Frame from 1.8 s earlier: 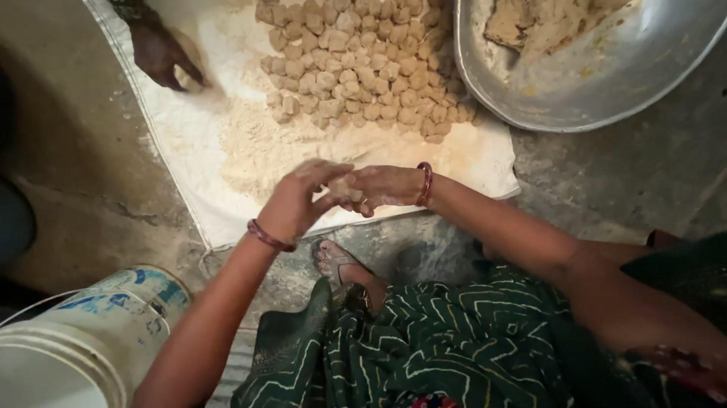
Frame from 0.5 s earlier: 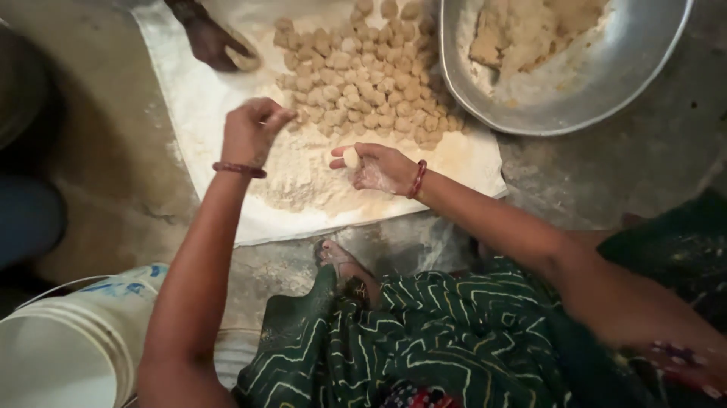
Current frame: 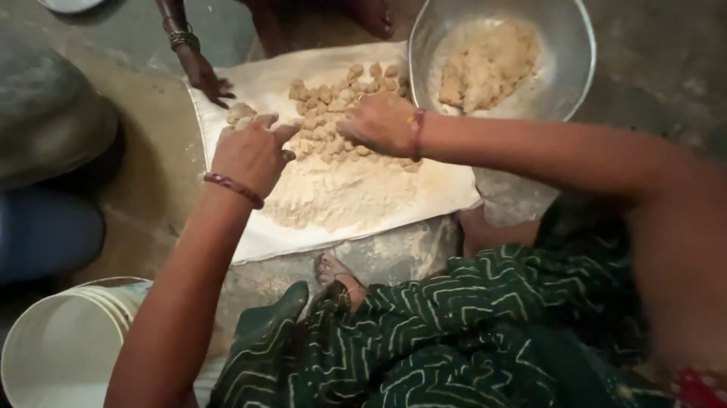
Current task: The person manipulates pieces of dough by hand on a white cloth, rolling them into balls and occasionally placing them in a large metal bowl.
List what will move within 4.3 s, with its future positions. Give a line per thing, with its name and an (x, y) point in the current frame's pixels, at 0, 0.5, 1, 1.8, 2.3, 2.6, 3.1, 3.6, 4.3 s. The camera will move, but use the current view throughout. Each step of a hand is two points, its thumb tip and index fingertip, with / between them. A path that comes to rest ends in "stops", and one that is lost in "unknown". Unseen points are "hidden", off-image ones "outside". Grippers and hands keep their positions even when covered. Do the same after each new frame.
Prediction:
large metal bowl: (501, 57) (501, 57) (524, 44) (500, 62) (514, 62) (526, 72) (533, 67) (534, 69) (550, 72)
large dough mass: (488, 66) (488, 66) (488, 66) (488, 66) (488, 66) (488, 66) (529, 59) (534, 68) (568, 99)
left hand: (292, 154)/(298, 125) (436, 128)/(436, 73) (410, 176)/(412, 180) (431, 146)/(435, 143) (439, 151)/(449, 145) (428, 135)/(429, 130) (440, 89)/(427, 85) (434, 87)/(427, 87) (446, 81)/(441, 73)
right hand: (357, 137)/(353, 130) (425, 108)/(428, 88) (486, 138)/(487, 133) (491, 151)/(506, 140) (496, 155)/(507, 148) (488, 174)/(499, 163) (513, 88)/(505, 38) (495, 93)/(512, 75) (508, 137)/(499, 92)

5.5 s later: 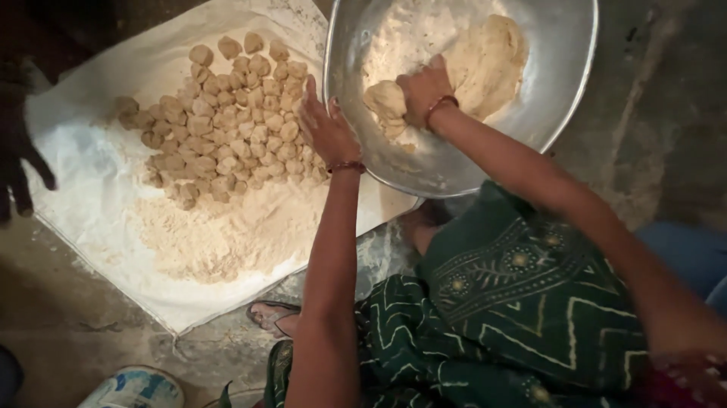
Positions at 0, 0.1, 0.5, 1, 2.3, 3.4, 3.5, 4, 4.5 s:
large metal bowl: (460, 79) (459, 82) (440, 97) stops
large dough mass: (477, 74) (478, 74) (480, 84) (467, 87) (438, 60) (462, 55) stops
rolled dough log: (385, 100) (386, 99) (411, 127) (413, 117) (277, 220) (304, 220) (313, 224) (288, 219) (294, 218)
small oval dough piece: hidden hidden hidden hidden (352, 153) (352, 153) (352, 153) (356, 152) (334, 146)
left hand: (334, 101)/(309, 81) (335, 99)/(304, 83) (416, 151)/(406, 99) (412, 116)/(404, 80) (303, 217)/(278, 201) (317, 214)/(300, 200) (330, 227)/(317, 209) (306, 228)/(288, 212) (307, 219)/(296, 207)
right hand: (408, 116)/(406, 95) (404, 112)/(407, 97) (417, 144)/(412, 92) (422, 134)/(414, 87) (418, 58)/(407, 40) (337, 209)/(320, 200) (341, 207)/(332, 203) (367, 165)/(355, 153) (343, 148)/(333, 135)

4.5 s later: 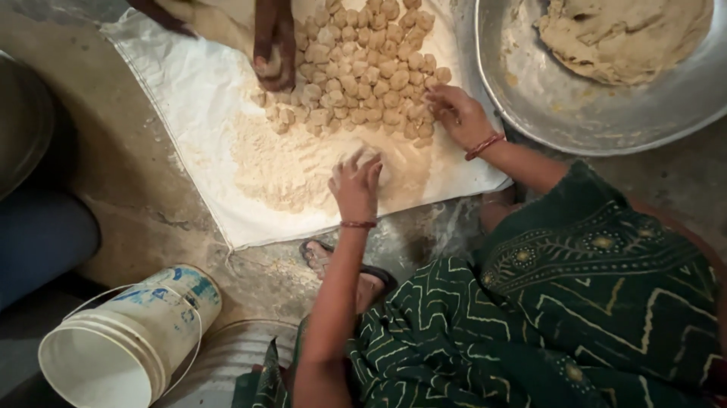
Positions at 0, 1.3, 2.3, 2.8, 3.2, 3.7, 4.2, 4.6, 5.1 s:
rolled dough log: (368, 167) (374, 176) (383, 167) (325, 126) (350, 118) (369, 144) (399, 197) (394, 183) (379, 145)
small oval dough piece: (436, 104) (432, 108) (437, 81) (338, 72) hidden hidden hidden hidden hidden
left hand: (380, 172)/(374, 157) (396, 193)/(380, 155) (399, 183)/(383, 147) (331, 123)/(300, 114) (351, 143)/(329, 120) (365, 184)/(354, 168) (383, 206)/(396, 178) (400, 190)/(389, 187) (352, 142)/(354, 134)
right hand: (441, 110)/(436, 94) (429, 118)/(424, 101) (438, 80)/(438, 78) (347, 84)/(337, 76) (343, 123)/(342, 132) (362, 154)/(357, 155) (391, 207)/(383, 203) (399, 188)/(394, 178) (396, 157)/(401, 126)

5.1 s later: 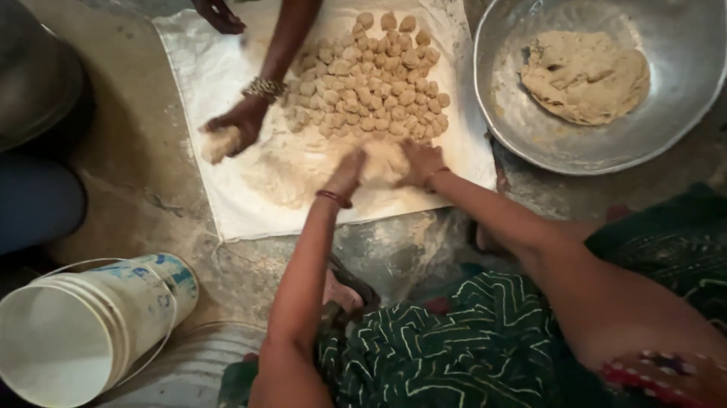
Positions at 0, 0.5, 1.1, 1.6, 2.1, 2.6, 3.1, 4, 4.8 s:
rolled dough log: (384, 162) (349, 173) (373, 150) (377, 140) (331, 180) (360, 155) (361, 154) (379, 147) (340, 151)
left hand: (365, 152)/(363, 149) (321, 140)/(328, 131) (358, 147)/(372, 146) (369, 150)/(379, 133) (296, 145)/(309, 115) (337, 152)/(350, 123) (341, 149)/(360, 117) (379, 147)/(362, 112) (283, 153)/(309, 161)
right hand: (396, 176)/(402, 150) (358, 171)/(352, 161) (364, 130)/(375, 101) (367, 150)/(396, 102) (335, 197)/(351, 161) (345, 151)/(366, 117) (343, 149)/(369, 103) (374, 130)/(397, 92) (361, 143)/(360, 140)

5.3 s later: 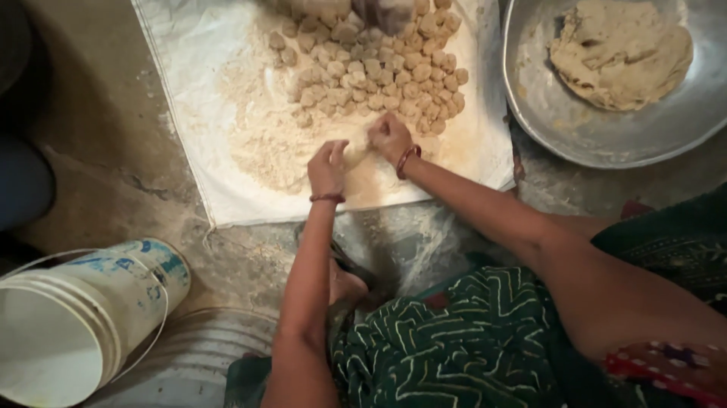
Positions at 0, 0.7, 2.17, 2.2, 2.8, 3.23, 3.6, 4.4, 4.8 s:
rolled dough log: (356, 148) (362, 128) (358, 132) (349, 140) (364, 135) (352, 153) (365, 132) (373, 143) (362, 161)
left hand: (340, 149)/(340, 143) (360, 147)/(349, 135) (302, 136)/(334, 84) (290, 131)/(317, 80) (364, 128)/(365, 109) (349, 116)/(350, 91) (365, 120)/(368, 103) (367, 129)/(360, 88) (351, 120)/(341, 70)
right hand: (372, 131)/(377, 131) (382, 109)/(370, 115) (349, 127)/(369, 80) (354, 135)/(358, 93) (358, 128)/(373, 88) (343, 164)/(342, 150) (375, 126)/(377, 88) (375, 132)/(380, 97) (384, 147)/(364, 108)

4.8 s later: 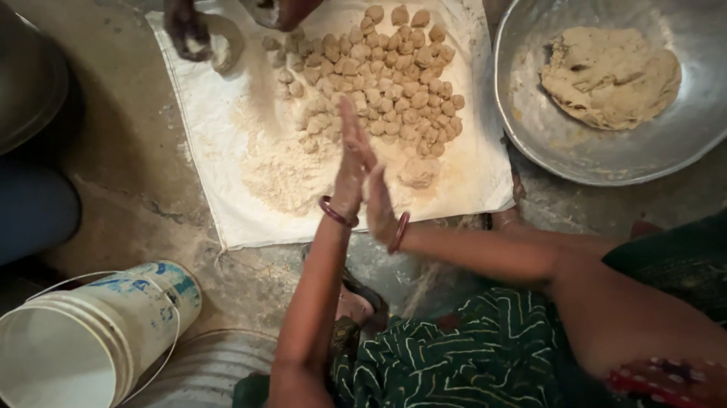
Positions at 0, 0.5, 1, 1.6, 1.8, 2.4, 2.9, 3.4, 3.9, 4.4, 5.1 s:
rolled dough log: (365, 181) (371, 157) (336, 196) (348, 184) (348, 185) (370, 155) (414, 140) (453, 164) (479, 199) (465, 203) (454, 185)
left hand: (354, 144)/(346, 97) (359, 136)/(365, 139) (265, 176)/(287, 180) (380, 171)/(374, 150) (393, 197)/(386, 168) (364, 173)/(357, 156) (418, 163)/(410, 132) (441, 174)/(448, 141) (466, 195)/(480, 164) (441, 195)/(446, 182) (449, 192)/(453, 163)
right hand: (384, 169)/(367, 132) (393, 127)/(345, 129) (357, 204)/(364, 187) (382, 115)/(388, 121) (386, 118)/(382, 112) (408, 145)/(405, 138) (412, 148)/(406, 142) (450, 170)/(439, 186) (462, 194)/(453, 208) (450, 200)/(444, 212) (461, 175)/(437, 187)

